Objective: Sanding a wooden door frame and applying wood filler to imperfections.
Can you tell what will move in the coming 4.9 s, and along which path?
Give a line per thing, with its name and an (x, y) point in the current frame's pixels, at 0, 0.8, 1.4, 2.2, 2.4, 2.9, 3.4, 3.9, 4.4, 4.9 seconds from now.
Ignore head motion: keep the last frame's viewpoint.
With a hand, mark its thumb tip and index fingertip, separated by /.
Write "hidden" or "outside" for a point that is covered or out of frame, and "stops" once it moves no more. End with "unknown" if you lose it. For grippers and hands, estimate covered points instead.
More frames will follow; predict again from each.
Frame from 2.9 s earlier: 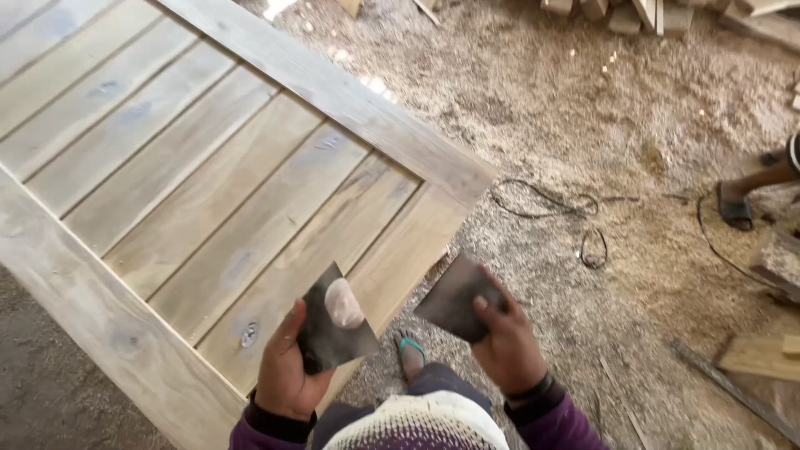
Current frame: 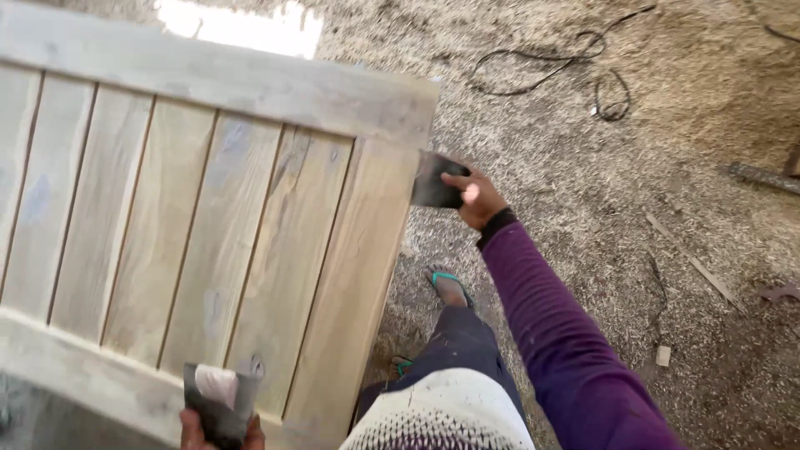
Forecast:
metal putty scraper blade: (220, 402) outside outside outside outside outside outside outside outside outside
metal putty scraper blade: (439, 181) outside outside outside outside outside (380, 413) outside outside (248, 383)
left hand: (181, 440)/(198, 416) outside outside outside outside outside outside outside outside outside
right hand: (447, 174)/(442, 162) outside/(373, 435) outside outside/(373, 438) outside/(363, 433) outside (390, 410)/(382, 402) outside outside (275, 389)/(243, 401)

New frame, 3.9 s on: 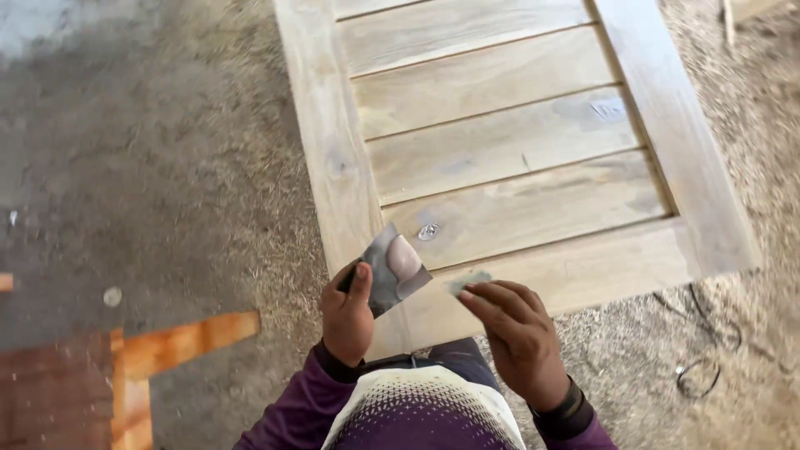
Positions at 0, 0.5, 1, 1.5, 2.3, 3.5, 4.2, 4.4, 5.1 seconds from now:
metal putty scraper blade: (388, 270) (340, 240) (311, 252) (319, 258) (311, 275) (402, 381) (400, 351) (387, 323) (238, 264)
metal putty scraper blade: (470, 283) (432, 251) (441, 234) (441, 248) (437, 257) (428, 210) (469, 206) (484, 220) (441, 231)
left hand: (361, 267)/(378, 282) (317, 246)/(338, 254) (280, 255)/(296, 282) (290, 261)/(311, 267) (282, 280)/(304, 287) (394, 401)/(423, 407) (388, 370)/(408, 379) (363, 337)/(391, 354) (203, 260)/(216, 254)
right hand: (485, 316)/(463, 293) (446, 268)/(421, 260) (448, 260)/(425, 239) (447, 265)/(430, 245) (453, 268)/(432, 261) (446, 199)/(439, 226) (491, 208)/(471, 204) (492, 233)/(482, 214) (427, 239)/(452, 221)

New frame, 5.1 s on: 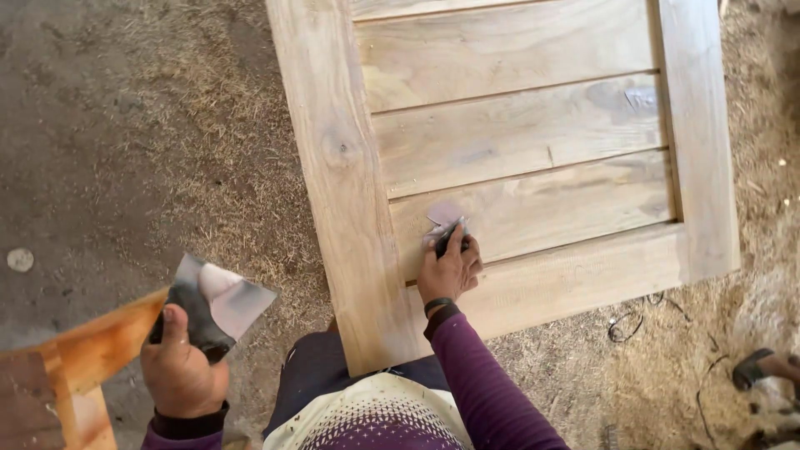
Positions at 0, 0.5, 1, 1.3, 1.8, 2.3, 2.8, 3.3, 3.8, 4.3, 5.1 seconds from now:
metal putty scraper blade: (216, 306) (203, 291) (209, 300) (202, 326) (272, 362) (284, 370) (290, 353) (295, 345) (585, 357) (496, 331) (83, 378)
metal putty scraper blade: (448, 239) (423, 245) (411, 257) (473, 231) (469, 252) (457, 241) (468, 261) (449, 262) (568, 346) (607, 349) (270, 314)
left hand: (170, 313)/(183, 292) (146, 286)/(180, 280) (152, 298)/(182, 285) (148, 337)/(167, 313) (224, 374)/(244, 347) (238, 389)/(258, 358) (243, 366)/(263, 338) (250, 353)/(275, 334) (579, 428)/(590, 385) (477, 349)/(470, 340) outside/(80, 323)
right hand: (431, 247)/(460, 227) (398, 248)/(433, 228) (406, 275)/(410, 245) (484, 246)/(466, 233) (481, 263)/(453, 254) (456, 270)/(444, 247) (466, 279)/(452, 260) (467, 275)/(449, 260) (578, 330)/(539, 298) (626, 361)/(617, 315) (294, 346)/(271, 324)

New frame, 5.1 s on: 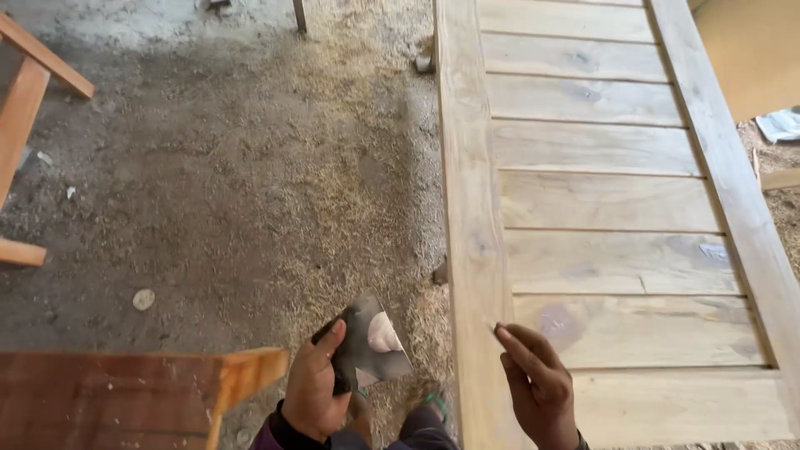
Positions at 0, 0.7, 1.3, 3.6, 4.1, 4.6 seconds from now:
metal putty scraper blade: (368, 345) (345, 129) outside hidden hidden hidden
metal putty scraper blade: (495, 329) (445, 148) outside (582, 61) (571, 54) (577, 56)
left hand: (338, 321)/(366, 309) (321, 108)/(335, 136) outside unknown
right hand: (505, 359)/(501, 333) (451, 174)/(439, 146) outside (567, 62)/(577, 54) (559, 55)/(561, 50) (571, 63)/(577, 57)

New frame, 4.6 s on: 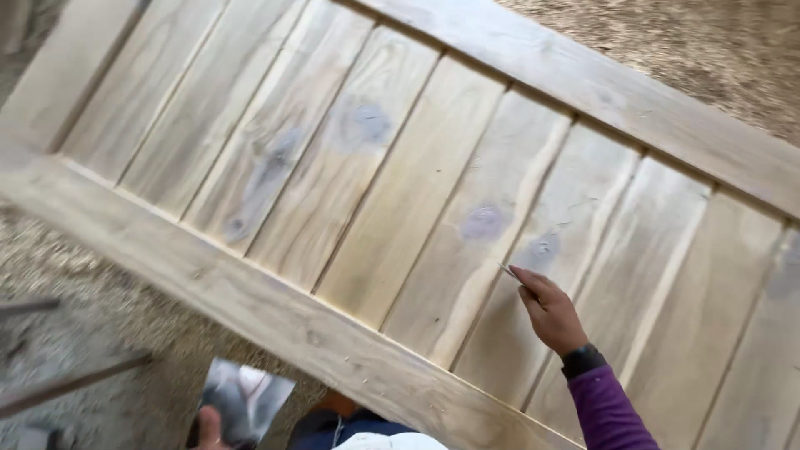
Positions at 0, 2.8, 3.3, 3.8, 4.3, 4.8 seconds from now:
metal putty scraper blade: hidden hidden hidden (8, 303) outside (9, 259)
metal putty scraper blade: (511, 273) (241, 248) (232, 230) (237, 199) (97, 271) (9, 228)
right hand: (523, 297)/(511, 274) (244, 259)/(230, 249) (225, 243)/(222, 236) (235, 194)/(239, 177) (103, 232)/(87, 221) (19, 234)/(21, 204)

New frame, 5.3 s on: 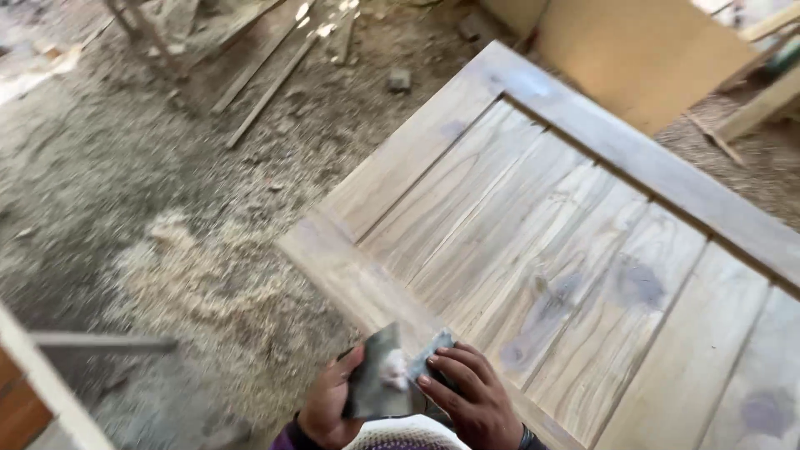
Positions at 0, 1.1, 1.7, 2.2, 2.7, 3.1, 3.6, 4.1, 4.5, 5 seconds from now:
metal putty scraper blade: (379, 375) (328, 309) (451, 415) outside outside (657, 373) (580, 403) (610, 393) (593, 401) (596, 400)
metal putty scraper blade: (431, 356) (435, 434) outside outside outside outside (772, 332) (759, 363) (784, 338) (757, 369)
left hand: (360, 338)/(391, 339) (345, 302)/(365, 308) (451, 386)/(461, 391) outside outside (643, 354)/(643, 354) (566, 385)/(557, 385) (596, 377)/(592, 379) (580, 388)/(573, 387) (583, 385)/(575, 386)
right hand: (435, 392)/(423, 377) outside/(435, 437) outside outside outside outside (797, 339)/(769, 330) (779, 380)/(756, 365) (799, 345)/(777, 340) (785, 373)/(754, 367)

